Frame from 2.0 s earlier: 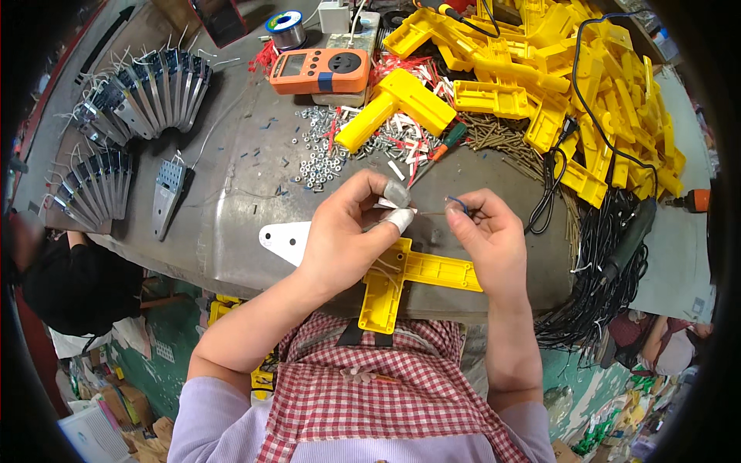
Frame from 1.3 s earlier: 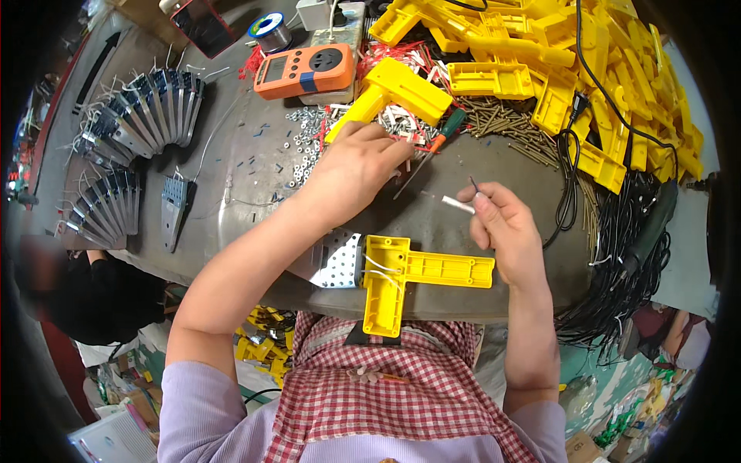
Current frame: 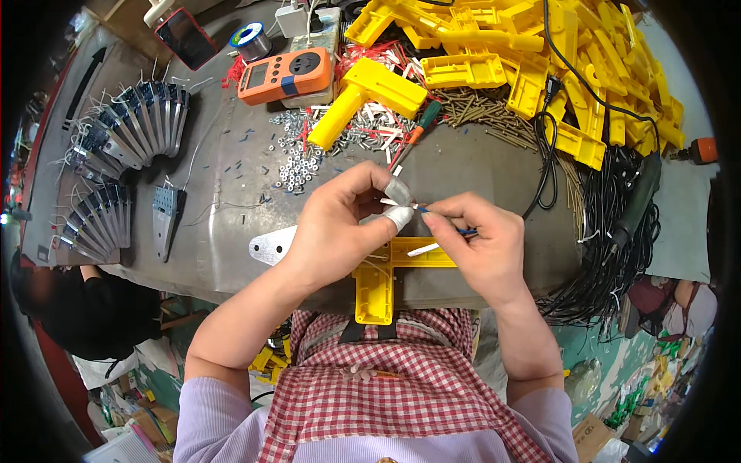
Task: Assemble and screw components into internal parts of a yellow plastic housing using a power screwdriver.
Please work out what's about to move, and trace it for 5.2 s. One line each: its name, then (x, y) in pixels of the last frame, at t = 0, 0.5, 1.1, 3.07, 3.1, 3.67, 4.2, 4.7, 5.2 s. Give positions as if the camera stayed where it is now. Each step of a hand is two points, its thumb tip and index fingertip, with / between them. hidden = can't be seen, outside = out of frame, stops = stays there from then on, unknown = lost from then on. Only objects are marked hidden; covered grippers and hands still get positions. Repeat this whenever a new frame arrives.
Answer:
black power cord: (540, 194) (539, 191) (531, 194) (540, 195) (537, 192) (535, 194) (511, 204) (516, 198) (511, 195)
indicator light with thin red wires: hidden hidden hidden (414, 158) (420, 160) (402, 180) (349, 193) (368, 236) (360, 257)
left hand: (403, 215)/(395, 197) (406, 231)/(408, 213) (405, 237)/(413, 223) (370, 163)/(378, 152) (379, 170)/(388, 160) (390, 180)/(396, 161) (352, 187)/(351, 173) (363, 231)/(362, 221) (379, 244)/(377, 226)
right hand: (427, 221)/(434, 212) (436, 222)/(432, 200) (437, 235)/(437, 229) (432, 176)/(431, 175) (427, 176)/(428, 174) (419, 181)/(422, 175) (401, 248)/(399, 239) (408, 225)/(407, 221) (404, 232)/(406, 228)

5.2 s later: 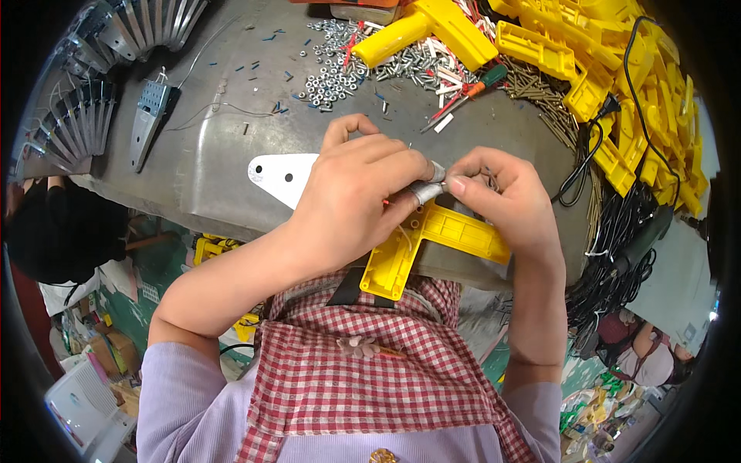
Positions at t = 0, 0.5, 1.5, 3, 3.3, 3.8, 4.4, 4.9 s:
black power cord: (570, 188) (571, 192) (570, 188) (567, 185) (569, 185) (568, 187) (562, 206) (562, 206)
indicator light with thin red wires: (388, 203) (398, 191) hidden (386, 139) (375, 140) (398, 161) (404, 150) (399, 148)
left hand: (413, 192)/(420, 172) (414, 180)/(418, 165) (414, 166)/(409, 137) (408, 166)/(420, 96) (411, 167)/(406, 97) (388, 186)/(393, 112) (382, 201)/(405, 189) (375, 191)/(396, 178)
right hand: (446, 187)/(446, 183) (460, 167)/(460, 161) (451, 174)/(437, 172) (434, 173)/(442, 159) (435, 165)/(435, 159) (437, 169)/(438, 158) (410, 232)/(423, 226) (425, 229)/(431, 215)

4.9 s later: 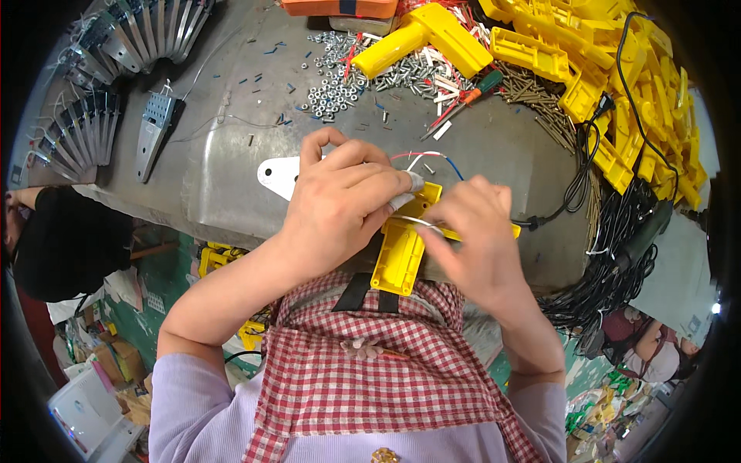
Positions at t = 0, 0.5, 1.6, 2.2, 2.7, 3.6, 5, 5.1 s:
black power cord: (560, 208) (570, 195) (571, 194) (566, 194) (569, 191) (571, 187) (531, 218) (531, 218)
indicator light with thin red wires: (401, 155) hidden hidden hidden hidden hidden (404, 218) (404, 218)
thin solder wire strand: (228, 116) (228, 116) (228, 116) (228, 116) (228, 116) (228, 116) (243, 112) (248, 109)
left hand: (378, 197)/(399, 184) (412, 205)/(429, 175) (412, 199)/(421, 183) (415, 201)/(420, 135) (411, 203)/(419, 139) (412, 193)/(424, 117) (379, 149)/(389, 130) (399, 150)/(405, 133)
right hand: (427, 233)/(433, 219) (444, 211)/(456, 201) (450, 199)/(453, 189) (446, 189)/(442, 187) (444, 192)/(448, 189) (445, 186)/(447, 170) outside outside

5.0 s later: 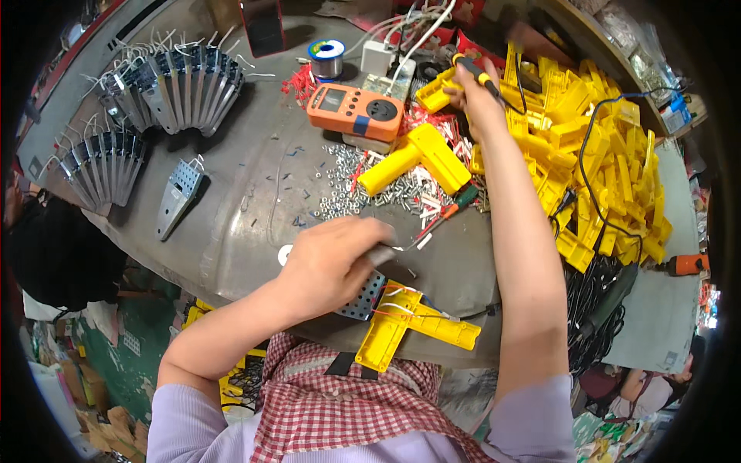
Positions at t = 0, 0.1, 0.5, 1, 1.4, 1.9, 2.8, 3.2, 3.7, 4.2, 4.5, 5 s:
black power cord: (486, 310) (486, 310) (486, 310) (486, 310) (486, 310) (486, 310) (486, 310) (486, 310) (486, 310) (541, 275) (524, 274) (521, 275)
yellow and black soldering iron: (477, 74) (487, 69) (522, 195) (501, 194) (503, 196) (493, 210) (501, 205) (534, 126) (497, 88) stops
thin solder wire strand: (273, 214) (278, 213) (300, 209) (295, 207) (295, 205) (298, 214) (279, 208) (234, 232) stops
left hand: (374, 255)/(383, 242) (389, 257)/(394, 245) (387, 274)/(393, 261) (389, 276)/(399, 264) (385, 279)/(395, 267) (386, 303)/(394, 290) (378, 291)/(384, 274) (346, 329)/(379, 268) (343, 323)/(366, 262) (409, 320)/(444, 287) (388, 288)/(398, 251) (389, 288)/(404, 271)
right hand: (459, 67)/(468, 59) (465, 65)/(472, 57) (547, 166)/(534, 170) (516, 168)/(500, 173) (516, 169)/(500, 174) (508, 179)/(492, 184) (517, 173)/(502, 176) (527, 120)/(525, 119) (452, 92)/(450, 109) (469, 314)/(466, 305) (434, 295)/(430, 281) (424, 285)/(425, 276)

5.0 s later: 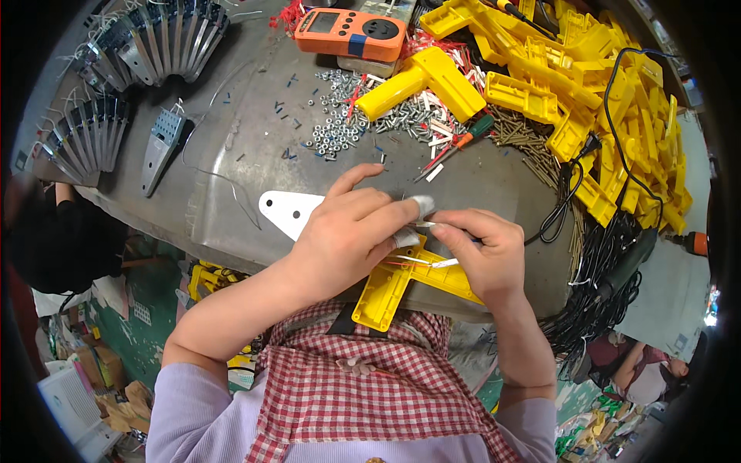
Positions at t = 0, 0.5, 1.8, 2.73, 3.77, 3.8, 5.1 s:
yellow housing half with metal heating plate: (391, 269) (391, 269) (404, 263) (402, 248) (412, 240) (412, 233) (405, 221)
black power cord: (550, 222) (554, 223) (527, 259) (527, 259) (525, 269) (524, 271) (544, 244)
white insulating sleeve: (445, 264) (445, 264) (428, 263) (425, 291) hidden hidden hidden
white insulating sleeve: (424, 225) (434, 226) (440, 219) (440, 219) (440, 219) (440, 219) hidden
green and orange screwdriver: (465, 139) (465, 139) (477, 130) (509, 270) (516, 169) stops
left hand: (394, 231)/(412, 211) (401, 232)/(413, 218) (390, 263)/(411, 251) (390, 295)/(409, 270) (438, 275)/(465, 238) (441, 268)/(462, 227) (388, 294)/(401, 266)
right hand: (435, 229)/(436, 218) (445, 239)/(446, 225) (500, 148)/(504, 122) (563, 250)/(508, 294) (514, 285)/(527, 244) (513, 291)/(523, 256) (437, 247)/(418, 219)

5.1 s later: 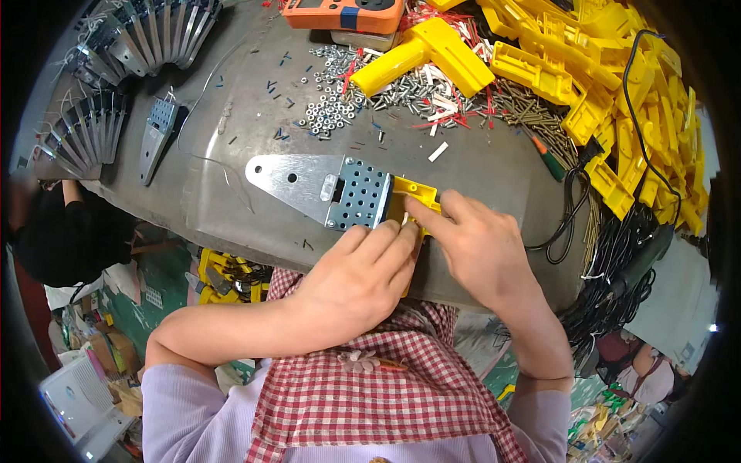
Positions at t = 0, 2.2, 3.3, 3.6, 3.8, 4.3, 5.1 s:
yellow housing half with metal heating plate: (405, 206) (386, 210) (358, 218) (364, 235) (342, 227) (342, 227) (348, 214)
yellow housing cover half: hidden (425, 241) (388, 233) (388, 236) (384, 239) (384, 239) (397, 234)
small screw: hidden hidden hidden (415, 191) (411, 207) (401, 249) (383, 313)
left hand: (385, 284)/(399, 255) (367, 298)/(384, 268) (392, 238)/(389, 169) (388, 242)/(387, 190) (367, 186)/(374, 170) (367, 161)/(372, 142) (341, 311)/(344, 299)
right hand: (439, 235)/(419, 204) (450, 262)/(476, 215) (416, 242)/(441, 212) (432, 207)/(438, 192) (432, 198)/(423, 187) (483, 126)/(490, 117) (397, 318)/(402, 304)

